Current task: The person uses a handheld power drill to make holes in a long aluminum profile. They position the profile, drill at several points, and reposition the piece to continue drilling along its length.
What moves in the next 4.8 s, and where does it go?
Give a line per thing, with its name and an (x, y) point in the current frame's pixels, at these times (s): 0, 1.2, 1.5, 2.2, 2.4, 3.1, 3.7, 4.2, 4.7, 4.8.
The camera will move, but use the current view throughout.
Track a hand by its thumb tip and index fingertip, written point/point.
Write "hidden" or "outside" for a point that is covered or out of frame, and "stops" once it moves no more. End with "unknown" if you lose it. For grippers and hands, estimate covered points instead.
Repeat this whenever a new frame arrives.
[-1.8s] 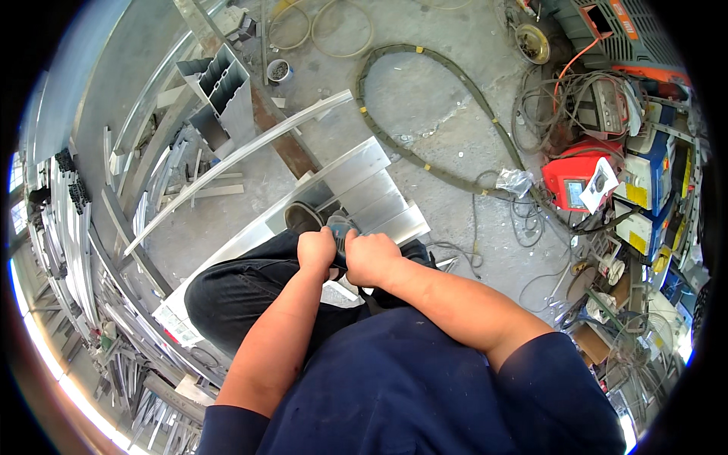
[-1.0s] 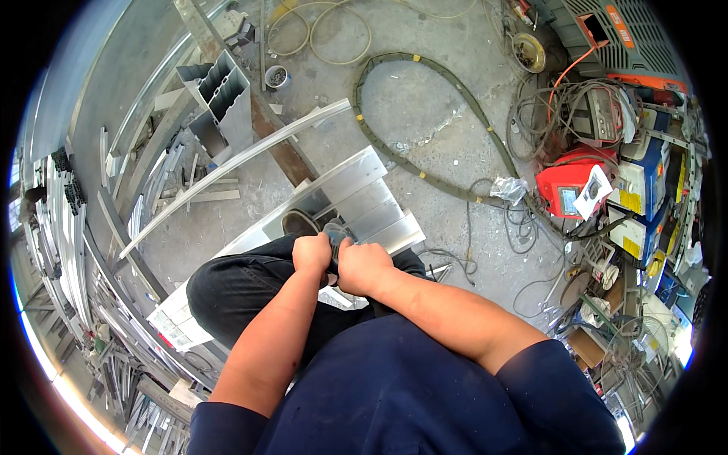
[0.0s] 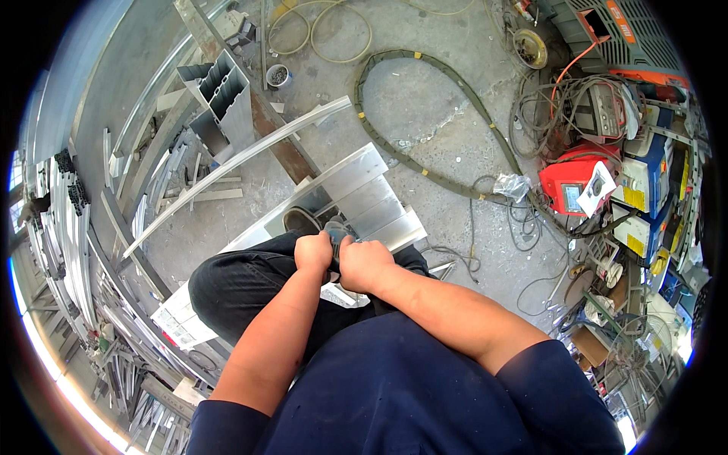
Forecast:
teal and gray corded power drill: (337, 240) (337, 240) (337, 239) (336, 240) (336, 238) (320, 225) (316, 218) (316, 221) (349, 222) (369, 216)
left hand: (325, 232)/(321, 246) (325, 232)/(322, 244) (325, 231)/(323, 244) (322, 230)/(323, 244) (325, 231)/(325, 243) (307, 216)/(308, 231) (304, 211)/(300, 227) (305, 215)/(299, 229) (345, 235)/(331, 224) (372, 254)/(356, 233)
right hand: (354, 269)/(357, 241) (347, 271)/(356, 246) (348, 271)/(356, 245) (349, 270)/(355, 246) (349, 266)/(356, 241) (334, 262)/(343, 232) (325, 258)/(336, 224) (326, 261)/(334, 223) (356, 252)/(363, 235) (373, 233)/(368, 231)

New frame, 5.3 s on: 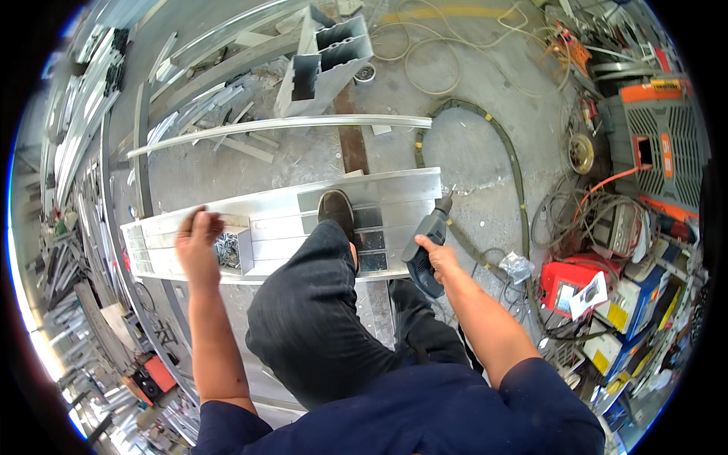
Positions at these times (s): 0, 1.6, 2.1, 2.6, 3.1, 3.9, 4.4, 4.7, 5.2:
teal and gray corded power drill: (427, 241) (407, 241) (407, 241) (407, 241) (407, 241) (435, 254) (373, 284) (374, 261) (358, 229)
left hand: (206, 216)/(210, 209) (299, 212)/(294, 205) (304, 217)/(301, 206) (305, 219)/(300, 206) (299, 218)/(295, 207) (188, 206)/(187, 176) (372, 271)/(363, 251) (367, 244)/(370, 247) (358, 214)/(353, 213)
right hand: (416, 237)/(421, 246) (393, 192)/(392, 187) (387, 196)/(385, 192) (387, 197)/(384, 193) (391, 198)/(394, 197) (436, 239)/(429, 241) (380, 333)/(397, 266) (381, 309)/(392, 248) (361, 268)/(379, 217)

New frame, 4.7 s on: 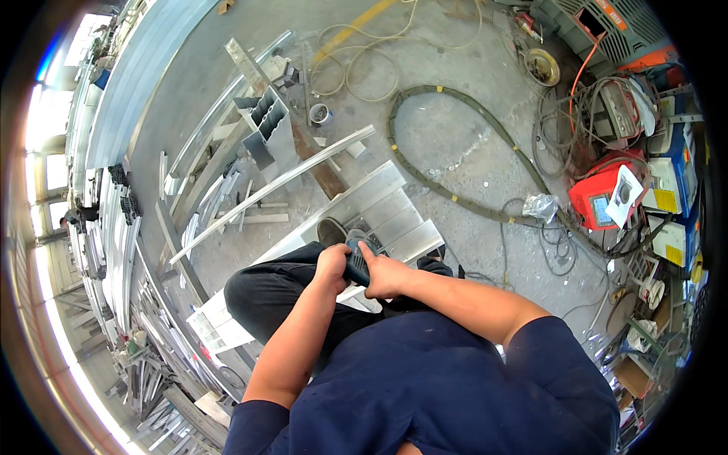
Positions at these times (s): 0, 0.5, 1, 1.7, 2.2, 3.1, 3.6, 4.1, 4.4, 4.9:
teal and gray corded power drill: (358, 257) (343, 239) (337, 227) (337, 223) stops
left hand: (349, 247)/(353, 248) (340, 228)/(340, 229) (333, 218)/(335, 227) (326, 218)/(323, 232) (324, 213)/(327, 232) (326, 215)/(326, 233) stops
right hand: (374, 293)/(368, 242) (349, 266)/(353, 222) (335, 253)/(348, 219) (334, 254)/(340, 218) (332, 254)/(342, 219) (338, 258)/(341, 219) (339, 256)/(342, 220) (338, 256)/(342, 220) (335, 255)/(342, 221) (344, 252)/(344, 218)

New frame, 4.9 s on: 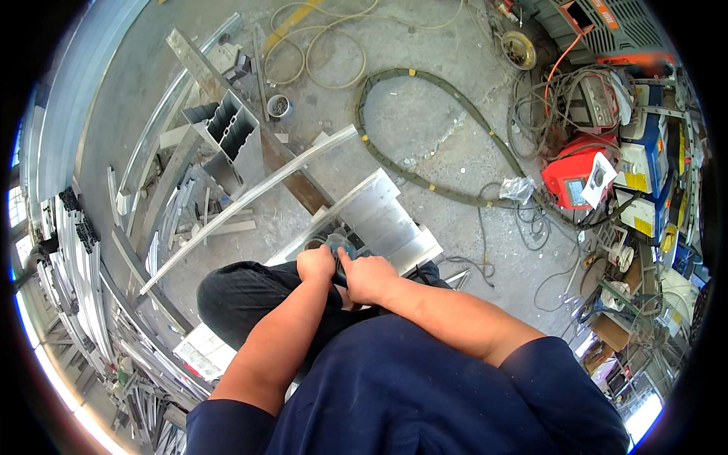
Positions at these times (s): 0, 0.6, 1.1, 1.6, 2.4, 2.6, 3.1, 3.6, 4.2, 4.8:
teal and gray corded power drill: (339, 251) (341, 249) (420, 238) (507, 222) (495, 228) (495, 241) (418, 322) (299, 385) (304, 389) (312, 390)
left hand: (324, 245)/(324, 261) (328, 245)/(325, 250) (248, 269)/(244, 251) (250, 386)/(261, 384) (352, 355)/(349, 352) (425, 330)/(425, 323) (374, 326)/(397, 318) (281, 380)/(300, 368) (291, 389)/(301, 374) (313, 393)/(305, 376)
right hand: (354, 289)/(344, 248) (361, 281)/(345, 245) (436, 264)/(428, 241) (513, 235)/(508, 239) (508, 241)/(500, 243) (508, 254)/(501, 257) (429, 359)/(432, 329) (443, 338)/(446, 329) (462, 344)/(467, 335) (540, 292)/(539, 289)

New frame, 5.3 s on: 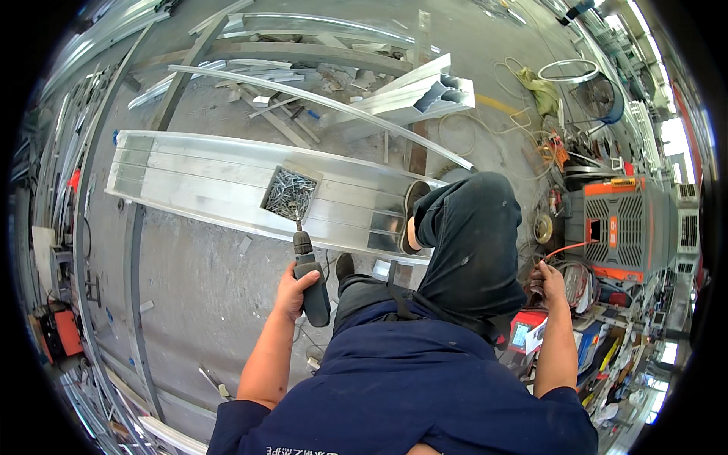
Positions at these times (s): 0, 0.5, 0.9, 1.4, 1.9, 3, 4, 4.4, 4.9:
teal and gray corded power drill: (311, 283) (321, 259) (375, 249) (397, 267) (401, 262) (396, 258) stops
left hand: (317, 273)/(311, 263) (319, 243)/(317, 238) (346, 225)/(374, 228) (389, 246)/(396, 251) (394, 246)/(400, 251) (387, 242)/(397, 249) stops
right hand: (542, 262)/(536, 268) (478, 188)/(475, 170) (396, 282)/(394, 238) (419, 284)/(409, 252) (424, 276)/(413, 247) (416, 254)/(407, 242) (416, 251)/(405, 240) unknown

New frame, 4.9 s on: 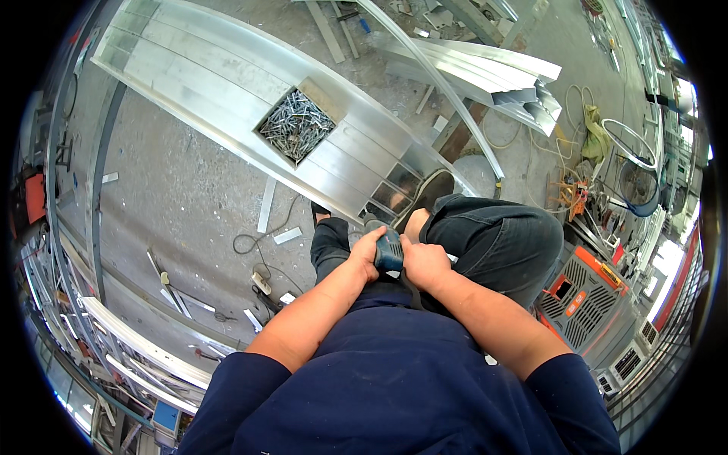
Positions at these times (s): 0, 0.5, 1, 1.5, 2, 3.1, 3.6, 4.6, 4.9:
teal and gray corded power drill: (388, 249) (388, 249) (389, 250) (388, 249) (389, 249) (404, 237) (408, 234) (411, 228) (410, 229)
left hand: (384, 225)/(393, 236) (383, 227)/(393, 235) (383, 227)/(393, 235) (384, 226)/(392, 234) (383, 226)/(392, 233) (404, 213)/(407, 222) (405, 211)/(406, 220) (410, 205)/(410, 216) (408, 205)/(409, 215)
right hand: (410, 259)/(406, 238) (410, 261)/(407, 239) (411, 261)/(405, 238) (412, 263)/(406, 237) (411, 267)/(406, 238) (422, 267)/(423, 229) (425, 262)/(425, 231) (429, 254)/(427, 222) (428, 253)/(427, 223)

